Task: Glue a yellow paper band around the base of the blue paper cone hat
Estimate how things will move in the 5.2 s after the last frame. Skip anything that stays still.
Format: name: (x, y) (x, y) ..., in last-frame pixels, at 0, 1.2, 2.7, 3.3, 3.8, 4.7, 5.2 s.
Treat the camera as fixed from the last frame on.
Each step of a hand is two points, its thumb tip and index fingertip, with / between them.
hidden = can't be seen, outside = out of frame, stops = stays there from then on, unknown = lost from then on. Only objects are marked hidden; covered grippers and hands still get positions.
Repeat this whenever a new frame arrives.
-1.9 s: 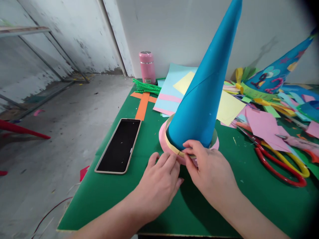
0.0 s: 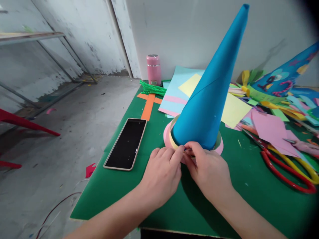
blue paper cone hat with pink brim: (208, 101) (198, 103) (201, 103) (201, 99) (202, 99) (207, 99) (201, 105)
yellow paper band: (174, 145) (199, 156) (202, 158) stops
left hand: (179, 164)/(184, 150) (180, 159)/(188, 149) (189, 158)/(191, 154) (192, 155)/(195, 155) (193, 156)/(194, 160) (193, 156)/(194, 160) (198, 158)/(196, 161)
right hand: (184, 153)/(185, 151) (219, 156)/(212, 151) (219, 158)/(212, 154) (219, 158)/(211, 154) (214, 160)/(207, 157) (206, 161)/(200, 157) (206, 160)/(200, 157)

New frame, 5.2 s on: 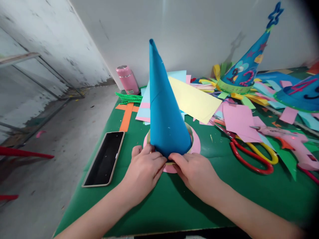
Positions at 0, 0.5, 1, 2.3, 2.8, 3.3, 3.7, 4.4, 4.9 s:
blue paper cone hat with pink brim: (165, 113) (164, 119) (168, 120) (170, 121) (168, 120) (167, 125) (164, 124) (166, 120) (165, 119)
yellow paper band: (169, 163) (171, 163) (171, 164) (170, 169) (169, 168) (165, 170) (191, 138) (172, 170) (173, 169)
left hand: (166, 164)/(167, 166) (167, 164)/(167, 168) (164, 163)/(164, 170) (165, 169)/(166, 174) (165, 170)/(168, 172) (160, 171)/(164, 173) (163, 173)/(168, 175) (165, 171)/(168, 175) (165, 171)/(167, 174)
right hand: (170, 166)/(170, 161) (176, 164)/(171, 159) (180, 163)/(175, 161) (178, 169)/(173, 166) (177, 169)/(174, 167) (169, 171)/(167, 170) (169, 172)/(165, 169) (186, 168)/(179, 164) (186, 168)/(178, 163)

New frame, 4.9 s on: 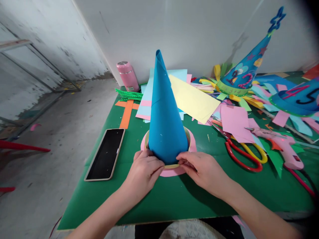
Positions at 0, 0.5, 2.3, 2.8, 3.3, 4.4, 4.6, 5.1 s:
blue paper cone hat with pink brim: (165, 118) (165, 118) (164, 111) (165, 106) (167, 107) (168, 103) stops
yellow paper band: (171, 166) (172, 166) (178, 155) (180, 153) (180, 153) (179, 153) stops
pink hot glue gun: (281, 139) (281, 139) (281, 141) hidden hidden (203, 172) (200, 173) (196, 176)
left hand: (164, 167)/(166, 171) (164, 165)/(165, 170) (171, 157)/(171, 162) (173, 154)/(172, 159) (172, 155)/(173, 160) (169, 155)/(172, 159) stops
right hand: (183, 165)/(176, 161) (184, 164)/(177, 160) (284, 153)/(289, 151) unknown

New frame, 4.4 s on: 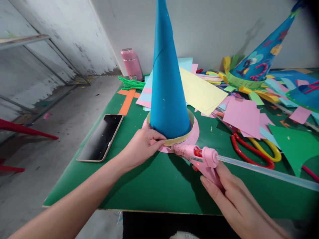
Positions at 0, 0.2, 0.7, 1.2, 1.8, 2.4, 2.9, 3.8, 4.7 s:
pink hot glue gun: (201, 159) (197, 160) (192, 164) (192, 163) (192, 162) (196, 162) (201, 162) (206, 160) (192, 159)
right hand: (205, 182)/(199, 159) (201, 183)/(194, 160) (200, 184)/(191, 166) (199, 184)/(190, 167) (199, 182)/(190, 166) (202, 183)/(192, 166) (206, 185)/(198, 165) (209, 183)/(203, 163) (197, 182)/(191, 163)

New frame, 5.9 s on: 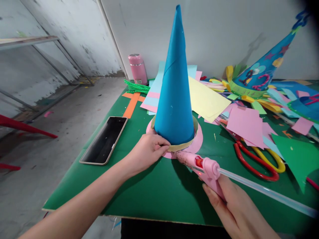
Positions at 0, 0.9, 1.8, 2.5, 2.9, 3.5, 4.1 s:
pink hot glue gun: (203, 167) (209, 166) (208, 164) (209, 164) (219, 165) (219, 163) (227, 158)
right hand: (207, 190)/(200, 170) (215, 191)/(208, 163) (216, 189)/(210, 166) (216, 187)/(207, 166) (225, 194)/(222, 171) (227, 189)/(216, 169) (230, 183)/(227, 161)

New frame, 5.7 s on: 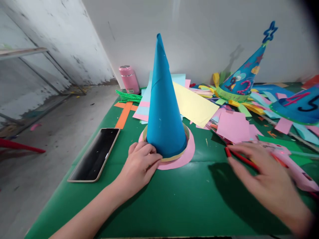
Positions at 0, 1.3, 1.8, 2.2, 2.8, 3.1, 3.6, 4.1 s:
blue paper cone hat with pink brim: (164, 109) (169, 104) (169, 104) (171, 104) (172, 102) (171, 102) (168, 107) (163, 110)
yellow paper band: (171, 158) (156, 158) (156, 158) (156, 159) (154, 157) (154, 158) (154, 160) (145, 146)
left hand: (159, 160)/(163, 161) (162, 179)/(164, 169) (161, 179)/(164, 170) (160, 179)/(164, 171) (160, 180)/(163, 172) (160, 180)/(163, 172) (156, 176)/(160, 173) (158, 162)/(160, 164)

